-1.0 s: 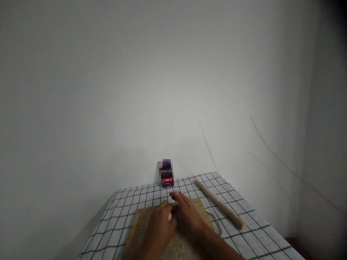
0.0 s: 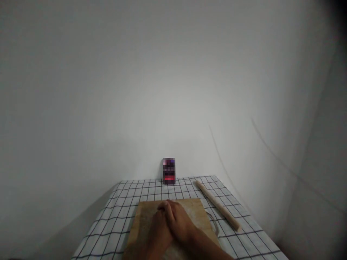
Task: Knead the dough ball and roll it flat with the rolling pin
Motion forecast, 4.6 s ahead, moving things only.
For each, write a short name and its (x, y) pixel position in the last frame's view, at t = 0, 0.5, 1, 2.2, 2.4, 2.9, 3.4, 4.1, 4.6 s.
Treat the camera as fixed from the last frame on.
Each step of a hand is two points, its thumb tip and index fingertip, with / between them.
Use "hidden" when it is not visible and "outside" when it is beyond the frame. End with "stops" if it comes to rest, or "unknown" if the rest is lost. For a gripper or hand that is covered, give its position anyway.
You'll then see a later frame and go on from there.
wooden rolling pin: (216, 204) (214, 203) (218, 202) (225, 195) (220, 184) (171, 216) (171, 211) (172, 216) (173, 223)
left hand: (176, 216)/(179, 214) (178, 212)/(179, 217) (151, 199)/(152, 208) (179, 236)/(170, 213) (153, 200)/(153, 192) (158, 199)/(162, 205) (157, 206)/(163, 206) (157, 213)/(163, 215) (157, 214)/(164, 211)
right hand: (165, 201)/(157, 210) (208, 198)/(205, 195) (217, 201)/(217, 202) (233, 195)/(224, 209) (225, 185)/(219, 202) (171, 202)/(189, 207) (176, 200)/(189, 207) (179, 200)/(184, 207) (182, 208)/(187, 216)

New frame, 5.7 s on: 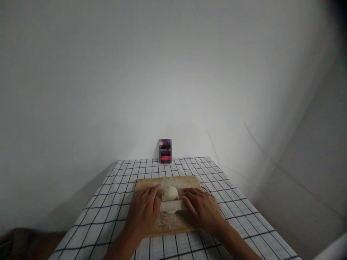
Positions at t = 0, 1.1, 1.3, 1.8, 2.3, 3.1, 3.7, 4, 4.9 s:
wooden rolling pin: (172, 206) (173, 221) (173, 218) (171, 192) (171, 187) (173, 198) (175, 206) (175, 210) (178, 217)
left hand: (156, 197)/(163, 189) (165, 193)/(167, 184) (164, 191)/(167, 184) unknown
right hand: (184, 197)/(183, 202) (179, 229)/(190, 217) (179, 222)/(191, 214) (173, 189)/(187, 188) (176, 174)/(182, 182) (183, 185)/(185, 193) (186, 198)/(184, 201) (186, 205)/(184, 200) (179, 224)/(189, 213)

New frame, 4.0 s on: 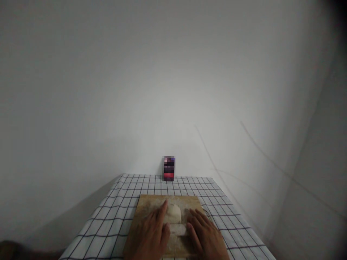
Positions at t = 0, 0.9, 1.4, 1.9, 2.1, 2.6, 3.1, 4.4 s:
wooden rolling pin: (177, 230) (179, 238) (176, 240) (177, 217) (176, 210) (176, 208) (178, 214) (180, 234)
left hand: (165, 224)/(168, 202) (165, 236)/(166, 212) (168, 210)/(173, 201) (167, 204)/(169, 200) (165, 200)/(166, 192) (162, 199)/(166, 193) (164, 205)/(170, 197) (165, 235)/(170, 212)
right hand: (188, 227)/(185, 222) (179, 247)/(190, 236) (177, 251)/(189, 235) (184, 222)/(196, 226) (182, 210)/(196, 215) (185, 192)/(189, 204) (191, 201)/(189, 207) (195, 231)/(190, 219)

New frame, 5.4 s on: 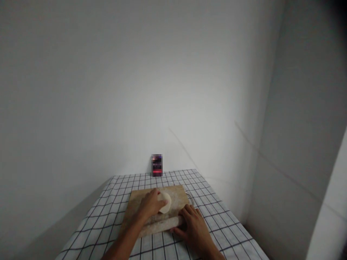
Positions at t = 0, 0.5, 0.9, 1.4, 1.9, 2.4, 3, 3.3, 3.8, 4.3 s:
wooden rolling pin: (164, 225) (164, 225) (165, 200) (165, 198) (165, 201) (166, 208) (166, 215) (166, 216) (164, 218) (164, 198)
right hand: (174, 230)/(177, 219) (176, 228)/(178, 219) (172, 205)/(179, 202) (173, 189)/(176, 194) (175, 189)/(176, 197) (178, 198)/(174, 200) (175, 215)/(175, 210) (173, 220)/(177, 212) (174, 222)/(177, 213) (171, 200)/(178, 199)

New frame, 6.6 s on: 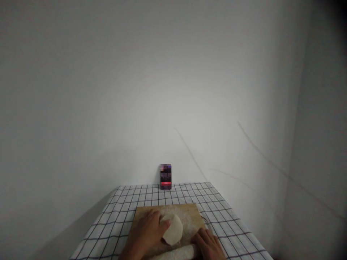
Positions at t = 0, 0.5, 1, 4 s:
wooden rolling pin: hidden (177, 255) (176, 237) (175, 245)
left hand: (167, 222)/(164, 219) (172, 228)/(174, 216) (163, 224)/(168, 217) (160, 218)/(164, 213)

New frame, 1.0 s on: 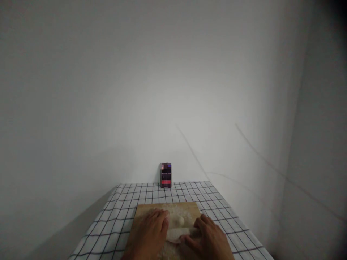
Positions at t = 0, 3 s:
wooden rolling pin: (177, 233) (176, 241)
right hand: (186, 236)/(194, 233) (191, 250)/(193, 240)

